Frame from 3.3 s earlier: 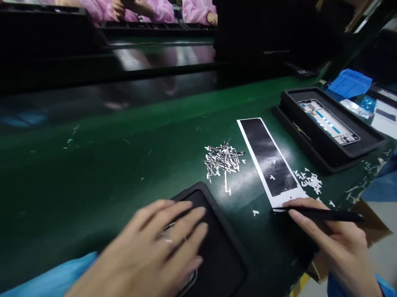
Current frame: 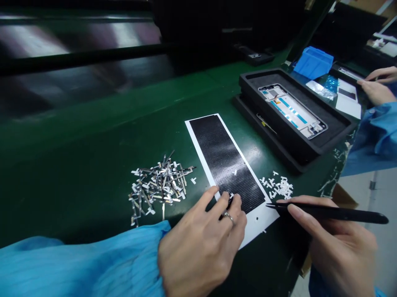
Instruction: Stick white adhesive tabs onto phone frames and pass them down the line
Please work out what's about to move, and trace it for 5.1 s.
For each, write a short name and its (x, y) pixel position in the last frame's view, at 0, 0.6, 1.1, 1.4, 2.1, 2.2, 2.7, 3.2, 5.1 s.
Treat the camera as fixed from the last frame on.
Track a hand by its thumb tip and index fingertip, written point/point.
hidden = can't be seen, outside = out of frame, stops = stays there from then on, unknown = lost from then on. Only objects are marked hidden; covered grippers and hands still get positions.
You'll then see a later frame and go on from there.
black tweezers: (329, 212) (312, 221) (317, 223) (318, 219) (320, 217) (319, 217) (318, 215) (313, 207) hidden
left hand: (237, 225)/(245, 214) (234, 234)/(244, 221) (230, 238)/(245, 222) (230, 234)/(240, 224) (248, 235)/(259, 217) (249, 235)/(259, 216) (250, 235)/(260, 216) (250, 233)/(259, 216) (157, 239)/(169, 243)
right hand: (293, 207)/(290, 204) (277, 217)/(274, 216) (278, 215)/(275, 213) (279, 213)/(278, 210) (285, 215)/(282, 212) (284, 215)/(280, 211) (285, 214)/(281, 211) (281, 213)/(276, 207) unknown

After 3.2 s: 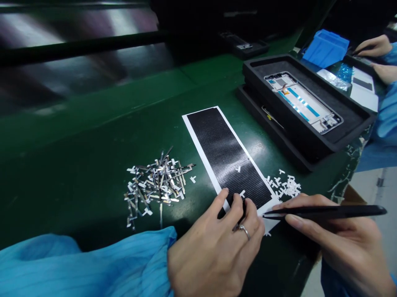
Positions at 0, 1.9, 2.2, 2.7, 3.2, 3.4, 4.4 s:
black tweezers: (326, 212) hidden hidden hidden (330, 281) hidden hidden
thin flex cable strip: (161, 215) hidden hidden (198, 242) (211, 255) outside hidden
left hand: (253, 237)/(263, 217) (154, 242)/(167, 245) (166, 229)/(168, 246) (184, 225)/(188, 238) (196, 261)/(209, 252) (206, 279)/(235, 285) unknown

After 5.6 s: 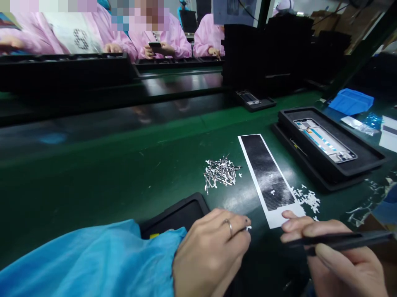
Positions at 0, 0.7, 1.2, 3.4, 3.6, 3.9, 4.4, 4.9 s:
black tweezers: (338, 242) (317, 237) (314, 234) hidden hidden hidden (304, 236) (302, 235)
left hand: (246, 234)/(253, 246) (242, 251)/(243, 264) (243, 248)/(244, 264) (231, 237)/(250, 227) (233, 235)/(252, 226) (233, 233)/(248, 231) (234, 234)/(249, 234) (234, 233)/(250, 234)
right hand: (316, 251)/(313, 241) (290, 241)/(288, 232) (291, 239)/(289, 234) unknown

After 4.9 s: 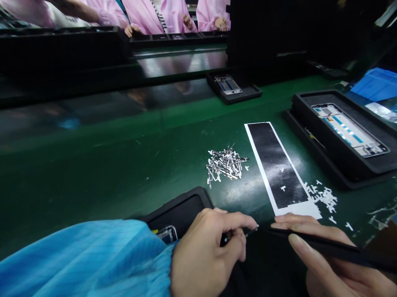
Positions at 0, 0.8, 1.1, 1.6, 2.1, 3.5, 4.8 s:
black tweezers: (328, 247) (322, 257) (298, 250) (303, 269) (308, 266) hidden hidden
thin flex cable strip: (249, 233) (249, 232) (250, 234) (254, 241) (254, 238) (166, 276) (140, 291)
left hand: (240, 233)/(258, 234) (240, 234)/(258, 236) (241, 236)/(260, 238) (242, 239)/(258, 250) (241, 233)/(258, 237) unknown
right hand: (293, 235)/(284, 230) (290, 238)/(287, 235) (279, 241)/(267, 231) (268, 246)/(261, 248) (271, 245)/(264, 245) (208, 286)/outside unknown

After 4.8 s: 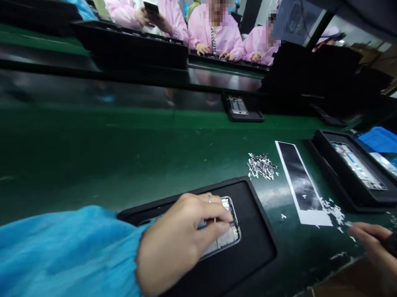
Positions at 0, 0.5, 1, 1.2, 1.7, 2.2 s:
black tweezers: hidden hidden hidden (238, 249) (227, 248) hidden
left hand: (228, 219)/(234, 236) (205, 197)/(206, 212) (209, 196)/(205, 214) (210, 195)/(207, 214) (207, 198)/(209, 213) (207, 196)/(210, 211)

